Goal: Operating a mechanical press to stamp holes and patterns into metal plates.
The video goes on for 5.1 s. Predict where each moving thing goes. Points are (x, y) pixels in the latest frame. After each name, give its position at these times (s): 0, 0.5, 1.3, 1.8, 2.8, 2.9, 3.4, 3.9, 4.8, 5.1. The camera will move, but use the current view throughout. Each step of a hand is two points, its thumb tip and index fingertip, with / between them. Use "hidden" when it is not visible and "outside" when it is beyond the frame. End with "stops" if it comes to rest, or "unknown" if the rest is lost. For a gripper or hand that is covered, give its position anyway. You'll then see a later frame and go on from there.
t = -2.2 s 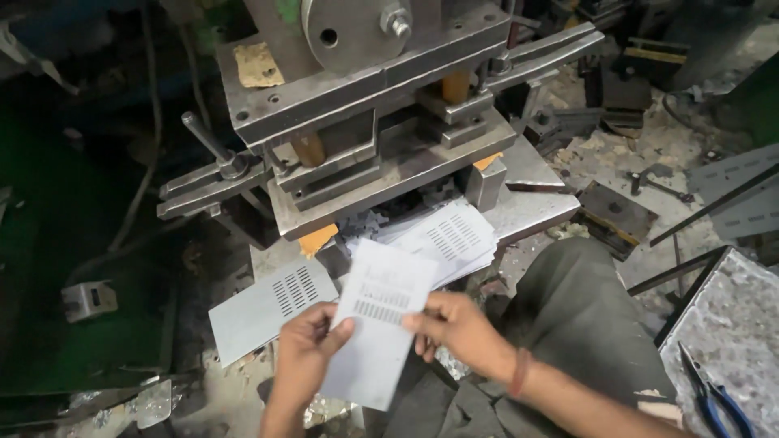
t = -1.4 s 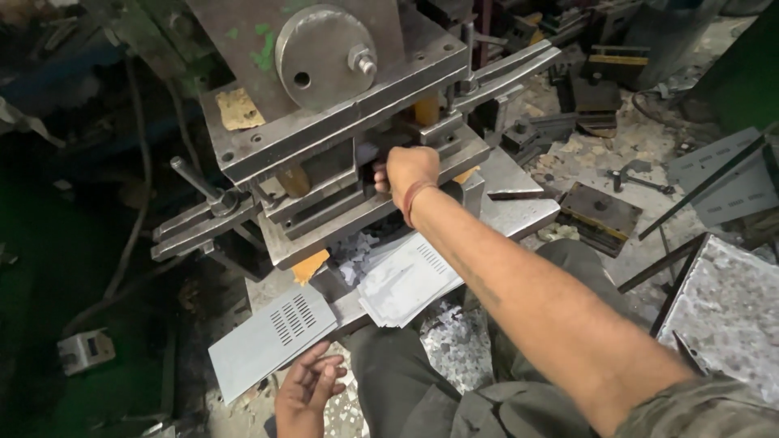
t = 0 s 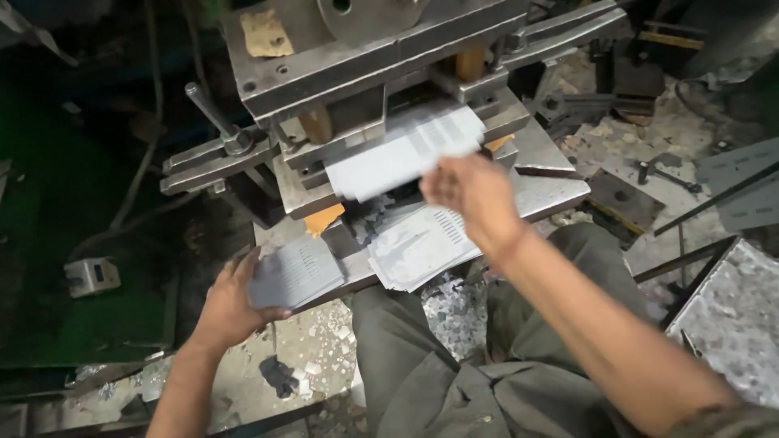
slotted grey metal plate: (405, 151) (425, 249) (425, 249) (425, 249) (425, 249) (425, 249) hidden hidden hidden hidden
slotted grey metal plate: (287, 276) (268, 290) (420, 153) (415, 151) (399, 147) (414, 176) (447, 241) stops
slotted grey metal plate: hidden (276, 290) (276, 290) (276, 290) (268, 291) (245, 307) (398, 286) (420, 110) (403, 133) (395, 143)
slotted grey metal plate: hidden hidden hidden hidden (316, 278) (316, 278) (316, 278) (316, 278) (291, 276) (277, 279)
left hand: (286, 316)/(260, 252) (264, 308)/(234, 279) (329, 331)/(320, 300) (340, 349)/(334, 326) (260, 296)/(236, 272) (229, 302)/(212, 291) (354, 281)/(343, 254) (325, 313)/(317, 283) (303, 311)/(277, 256) (282, 313)/(250, 267)
right hand: (447, 159)/(437, 165) (459, 283)/(459, 286) (455, 160)/(442, 161) (425, 122)/(409, 119) (434, 148)/(419, 154) (455, 200)/(445, 203) (435, 284)/(426, 285) (429, 125)/(421, 120) (428, 118)/(415, 122) (427, 134)/(417, 148)

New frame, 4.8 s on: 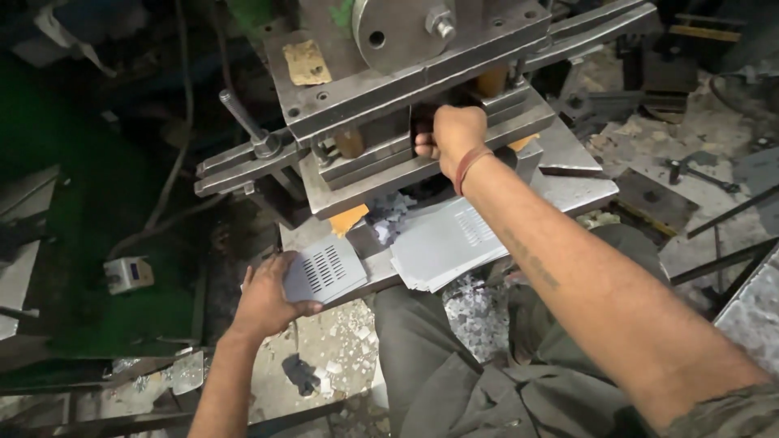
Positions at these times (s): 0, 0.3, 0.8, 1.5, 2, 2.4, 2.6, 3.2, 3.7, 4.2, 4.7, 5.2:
slotted grey metal plate: (421, 133) (414, 142) (450, 239) (450, 239) (450, 239) (450, 239) (450, 239) hidden hidden hidden hidden hidden
slotted grey metal plate: (310, 275) (297, 278) (388, 298) hidden hidden hidden hidden (447, 244) stops
slotted grey metal plate: hidden hidden (301, 282) (301, 282) (301, 282) (301, 275) (297, 280) (398, 299) (424, 132) hidden hidden hidden
slotted grey metal plate: hidden hidden hidden hidden hidden hidden hidden (299, 287) (299, 287) (299, 287) (299, 287) (282, 289)
left hand: (321, 309)/(296, 256) (300, 311)/(270, 266) (355, 296)/(346, 280) (339, 321)/(328, 295) (315, 304)/(301, 277) (316, 313)/(286, 253) (296, 300)/(267, 260) (373, 300)/(367, 280) (345, 302)/(334, 272) (345, 325)/(334, 299) (315, 315)/(291, 263) (295, 309)/(262, 261)
right hand: (444, 118)/(432, 122) (444, 133)/(435, 148) (440, 296)/(434, 295) (449, 124)/(437, 118) (444, 117)/(431, 116) (448, 117)/(434, 116) (449, 119)/(434, 116) (450, 298)/(445, 296) (458, 127)/(455, 127) (445, 118)/(428, 119) (444, 123)/(429, 123) (438, 113)/(420, 109)

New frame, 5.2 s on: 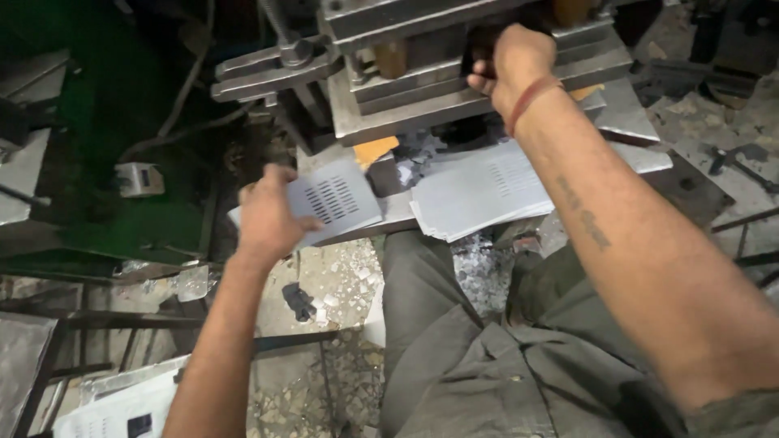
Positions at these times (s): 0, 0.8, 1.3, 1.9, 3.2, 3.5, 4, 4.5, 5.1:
slotted grey metal plate: (312, 206) (437, 225) (519, 42) hidden (488, 190) stops
slotted grey metal plate: hidden (327, 200) (327, 200) (327, 200) (461, 224) (510, 83) hidden hidden (491, 83)
slotted grey metal plate: hidden hidden hidden hidden (323, 209) (323, 209) (323, 209) (333, 203) (297, 229)
left hand: (317, 233)/(291, 178) (409, 219)/(400, 196) (374, 234)/(364, 200) (337, 234)/(330, 207) (419, 212)/(414, 183) (360, 214)/(350, 182) (362, 241)/(356, 211) (338, 245)/(318, 182) (272, 231)/(263, 220)
right hand: (512, 41)/(493, 33) (476, 238)/(477, 243) (523, 67)/(517, 60) (513, 50)/(497, 50) (494, 235)/(488, 243) (543, 93)/(537, 95) (511, 52)/(493, 49) (507, 58)/(486, 58) (536, 99)/(523, 100)

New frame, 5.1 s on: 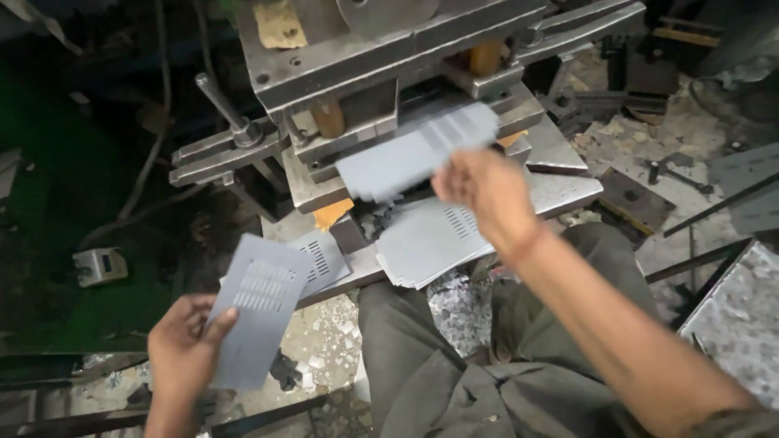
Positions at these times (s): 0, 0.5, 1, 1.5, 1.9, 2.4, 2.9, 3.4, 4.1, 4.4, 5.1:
slotted grey metal plate: (416, 151) (438, 243) (438, 243) (438, 243) (438, 243) (438, 243) hidden hidden hidden hidden hidden
slotted grey metal plate: (257, 311) (417, 249) hidden hidden hidden (443, 152) (471, 237) (471, 237) (471, 237) (471, 237) hidden
slotted grey metal plate: (319, 262) (319, 262) (319, 262) (319, 262) (300, 268) (283, 277) (396, 291) hidden hidden hidden (483, 237)
slotted grey metal plate: hidden hidden hidden hidden hidden (286, 279) (286, 279) (286, 279) (286, 279) (287, 273) (357, 319)
left hand: (234, 315)/(223, 305) (366, 250)/(355, 219) (334, 292)/(325, 260) (326, 298)/(318, 270) (311, 306)/(288, 248) (282, 292)/(259, 256) (359, 279)/(352, 250) (333, 297)/(322, 265) (298, 295)/(285, 271) (301, 313)/(270, 253) (322, 321)/(319, 308)
right hand: (462, 155)/(451, 156) (455, 252)/(448, 260) (446, 118)/(438, 113) (435, 119)/(421, 115) (434, 114)/(417, 118) (464, 174)/(461, 183) (431, 290)/(423, 289) (444, 120)/(437, 117) (439, 116)/(423, 113) (433, 110)/(417, 117) (462, 282)/(458, 294)

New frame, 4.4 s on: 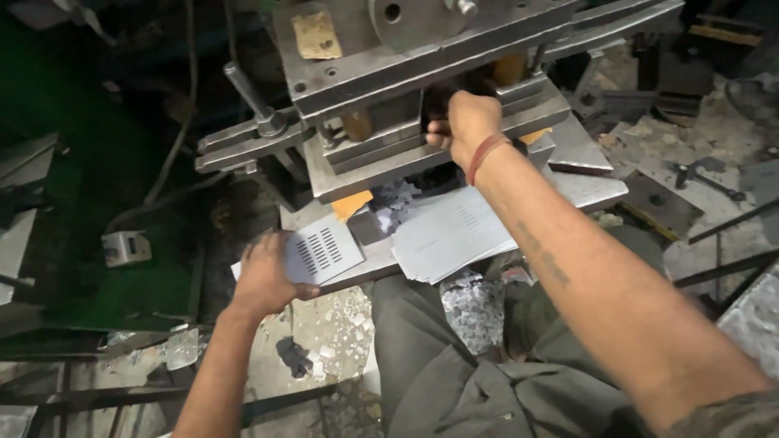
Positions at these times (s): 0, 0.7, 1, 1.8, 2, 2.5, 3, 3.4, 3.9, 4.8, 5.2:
slotted grey metal plate: (309, 254) (380, 300) (481, 195) hidden hidden hidden hidden (497, 221) (476, 228) stops
slotted grey metal plate: hidden (319, 257) (319, 257) (319, 257) (319, 257) (319, 257) (325, 252) (325, 257) (349, 285) hidden hidden
left hand: (318, 297)/(291, 236) (338, 306)/(336, 293) (354, 270)/(346, 240) (355, 295)/(351, 271) (353, 300)/(350, 277) (303, 274)/(294, 241) (304, 308)/(286, 235) (299, 309)/(281, 239) (301, 312)/(300, 304) (363, 309)/(348, 277) (362, 313)/(352, 282)
right hand: (461, 103)/(444, 109) (480, 277)/(475, 289) (499, 209)/(484, 209) (474, 112)/(458, 107) (474, 104)/(460, 105) (468, 114)/(450, 113) (465, 112)/(449, 110) (516, 242)/(506, 254) (424, 334)/(412, 309) (469, 107)/(448, 101) (470, 103)/(454, 105)

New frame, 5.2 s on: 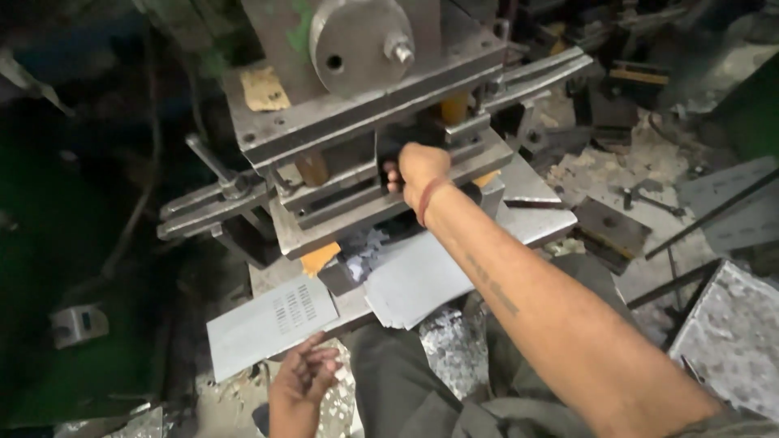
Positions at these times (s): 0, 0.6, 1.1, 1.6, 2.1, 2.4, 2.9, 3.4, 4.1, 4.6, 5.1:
slotted grey metal plate: (270, 324) (281, 315) (255, 341) (338, 360) (401, 189) hidden hidden hidden hidden (412, 224) (474, 261)
slotted grey metal plate: hidden hidden (257, 331) (257, 331) (257, 331) (257, 331) (257, 331) (257, 331) (274, 318) (227, 371) (394, 315)
left hand: (334, 369)/(320, 337) (279, 357)/(258, 286) (234, 341)/(218, 325) (318, 358)/(308, 346) (302, 340)/(292, 311) (319, 355)/(308, 326) (316, 368)/(307, 343) (317, 365)/(309, 338) (287, 359)/(256, 302) (204, 370)/(198, 359) (327, 347)/(314, 313)
right hand: (409, 150)/(395, 154) (399, 162)/(384, 162) (403, 157)/(390, 157) (448, 314)/(443, 325) (433, 192)/(426, 191) (404, 160)/(389, 157) (395, 161)/(386, 164) (403, 159)/(385, 161) (407, 156)/(394, 160) (457, 242)/(449, 249) (437, 303)/(424, 305)

